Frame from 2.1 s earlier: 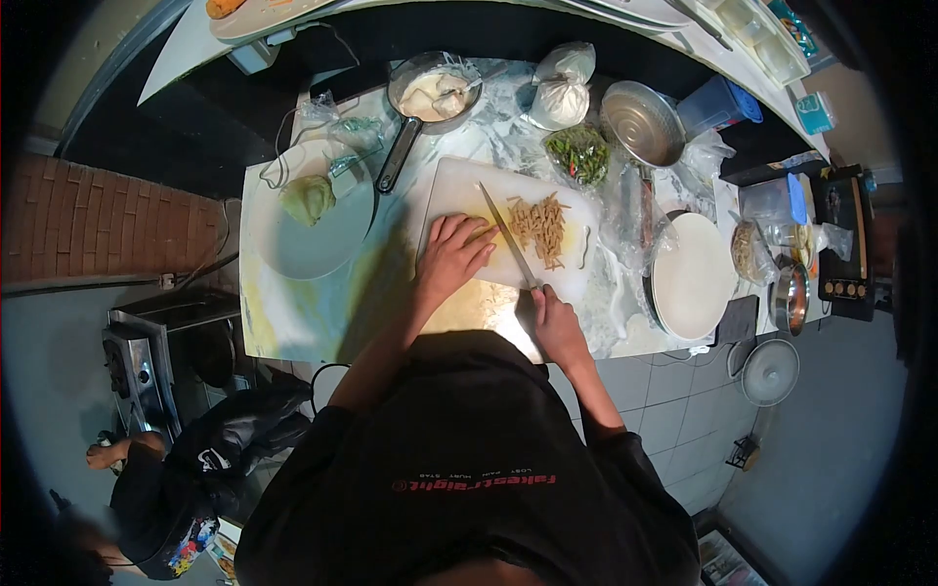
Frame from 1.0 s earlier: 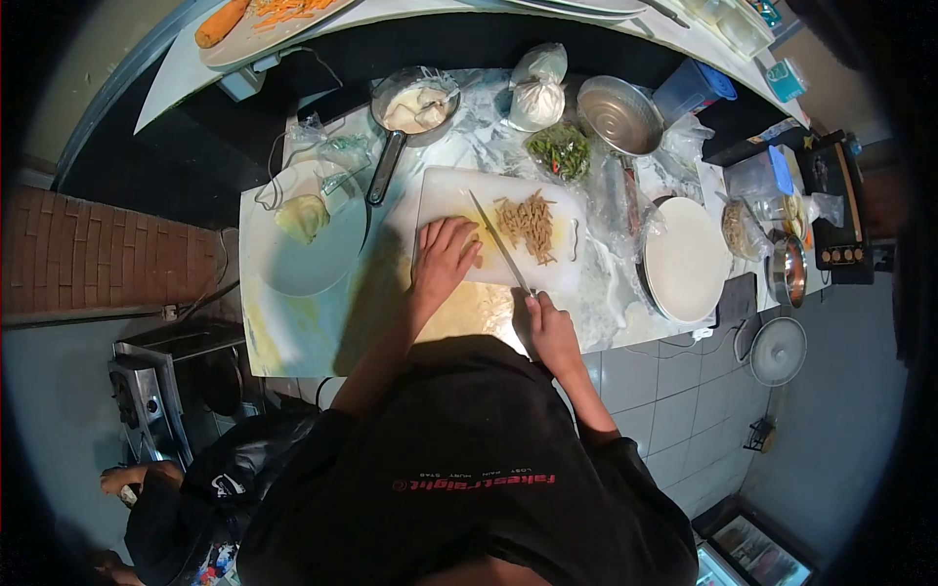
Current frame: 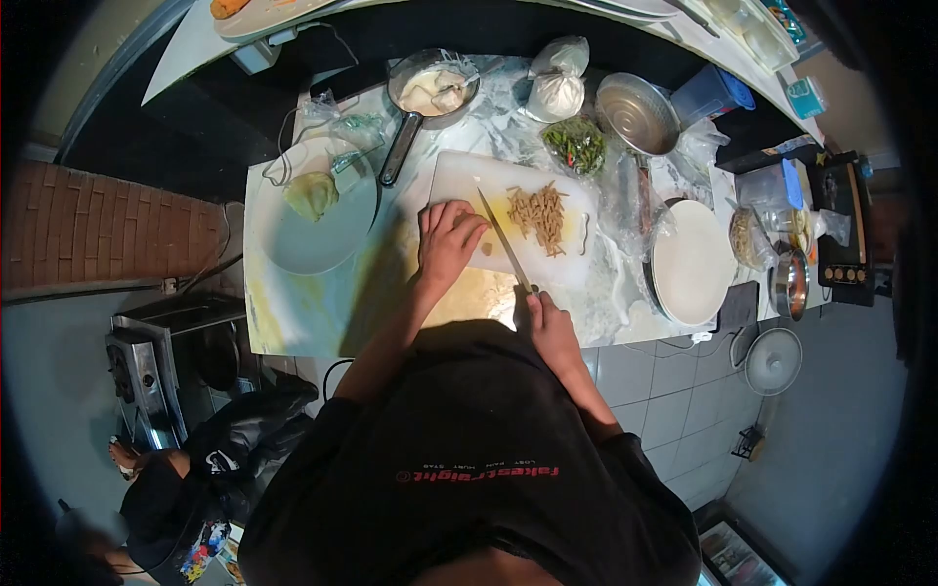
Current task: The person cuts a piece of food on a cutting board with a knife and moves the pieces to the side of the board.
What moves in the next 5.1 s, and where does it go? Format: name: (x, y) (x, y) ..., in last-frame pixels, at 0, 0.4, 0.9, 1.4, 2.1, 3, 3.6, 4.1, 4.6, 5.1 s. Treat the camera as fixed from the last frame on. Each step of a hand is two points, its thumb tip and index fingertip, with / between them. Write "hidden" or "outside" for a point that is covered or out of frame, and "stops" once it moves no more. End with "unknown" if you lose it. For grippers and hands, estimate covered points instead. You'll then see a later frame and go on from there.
left hand: (483, 229)/(481, 223) (484, 229)/(482, 222) (485, 229)/(480, 224) (486, 229)/(481, 228) (485, 229)/(481, 227) (491, 212)/(492, 203) (491, 236)/(491, 227) (493, 229)/(490, 222) stops
right hand: (532, 298)/(536, 303) (533, 293)/(535, 297) (528, 291)/(531, 295) (524, 291)/(529, 296) (518, 287)/(522, 290) (544, 281)/(537, 312) (534, 298)/(535, 298) (532, 297)/(537, 303) (535, 293)/(539, 299) (529, 283)/(535, 289)

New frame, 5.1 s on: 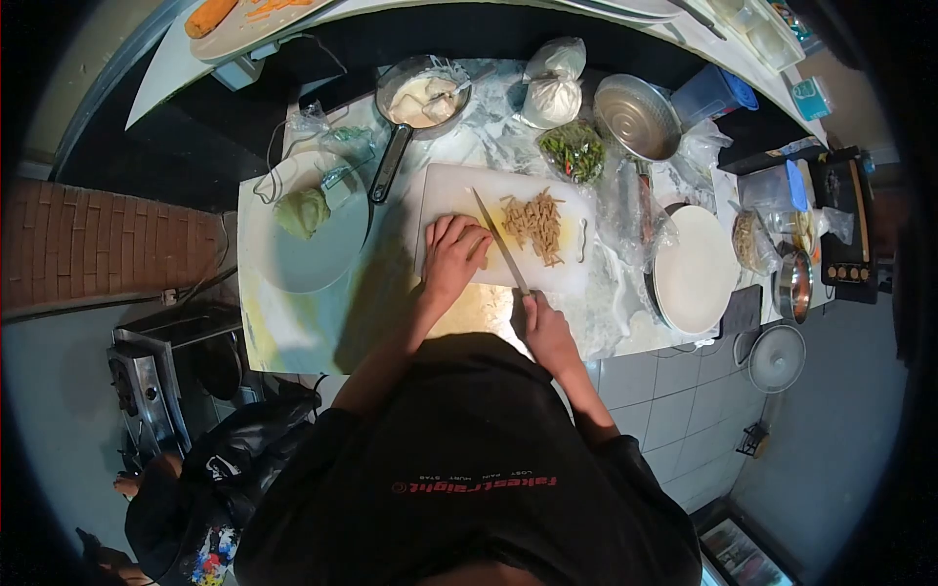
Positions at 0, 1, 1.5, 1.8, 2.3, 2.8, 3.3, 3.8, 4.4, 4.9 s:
kitchen knife: (509, 258) (544, 269) (522, 286) (520, 283) (531, 274) (523, 275) (511, 270) (517, 260) (513, 264) (511, 267)
left hand: (489, 242)/(487, 237) (506, 240)/(505, 230) (486, 241)/(484, 237) (484, 241)/(483, 236) (493, 232)/(496, 227) (484, 241)/(480, 236) (483, 243)/(482, 236) stops
right hand: (526, 299)/(532, 303) (561, 311)/(558, 319) (544, 327)/(546, 334) (543, 323)/(547, 332) (551, 320)/(553, 327) (543, 319)/(546, 325) (530, 306)/(532, 313) (536, 300)/(537, 306) (530, 310)/(533, 314) (531, 312)/(534, 318)

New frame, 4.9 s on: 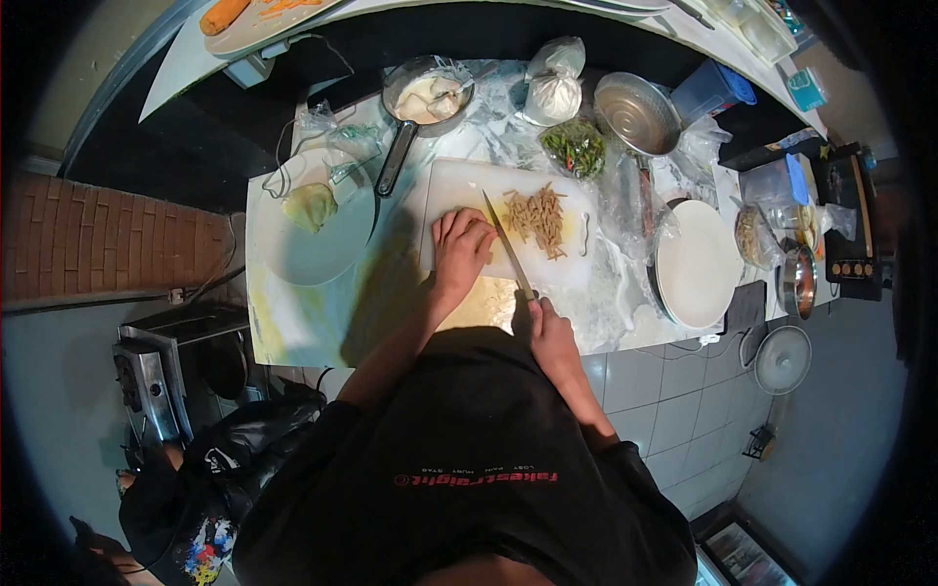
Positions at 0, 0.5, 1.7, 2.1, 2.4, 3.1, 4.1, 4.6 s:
brown piece of food: (488, 231) (488, 231) (451, 246) (453, 221) (460, 224) (470, 236) (462, 225) (464, 227)
left hand: (493, 237)/(491, 231) (493, 237)/(491, 232) (453, 257)/(450, 237) (462, 245)/(455, 213) (485, 269)/(485, 249) (484, 252)/(484, 240) (489, 241)/(485, 232) (490, 242)/(485, 233)

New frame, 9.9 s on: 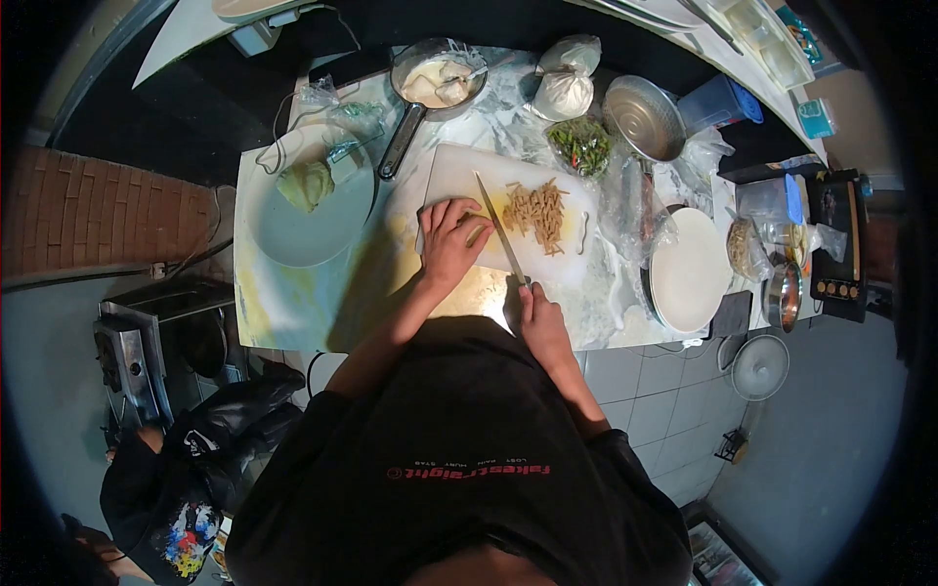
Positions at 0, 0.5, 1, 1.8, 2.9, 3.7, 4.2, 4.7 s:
left hand: (490, 230)/(486, 227) (491, 231)/(486, 227) (490, 232)/(487, 227) (495, 230)/(495, 220) (462, 234)/(471, 206) (473, 239)/(480, 217) (472, 235)/(466, 225) (470, 235)/(464, 226)

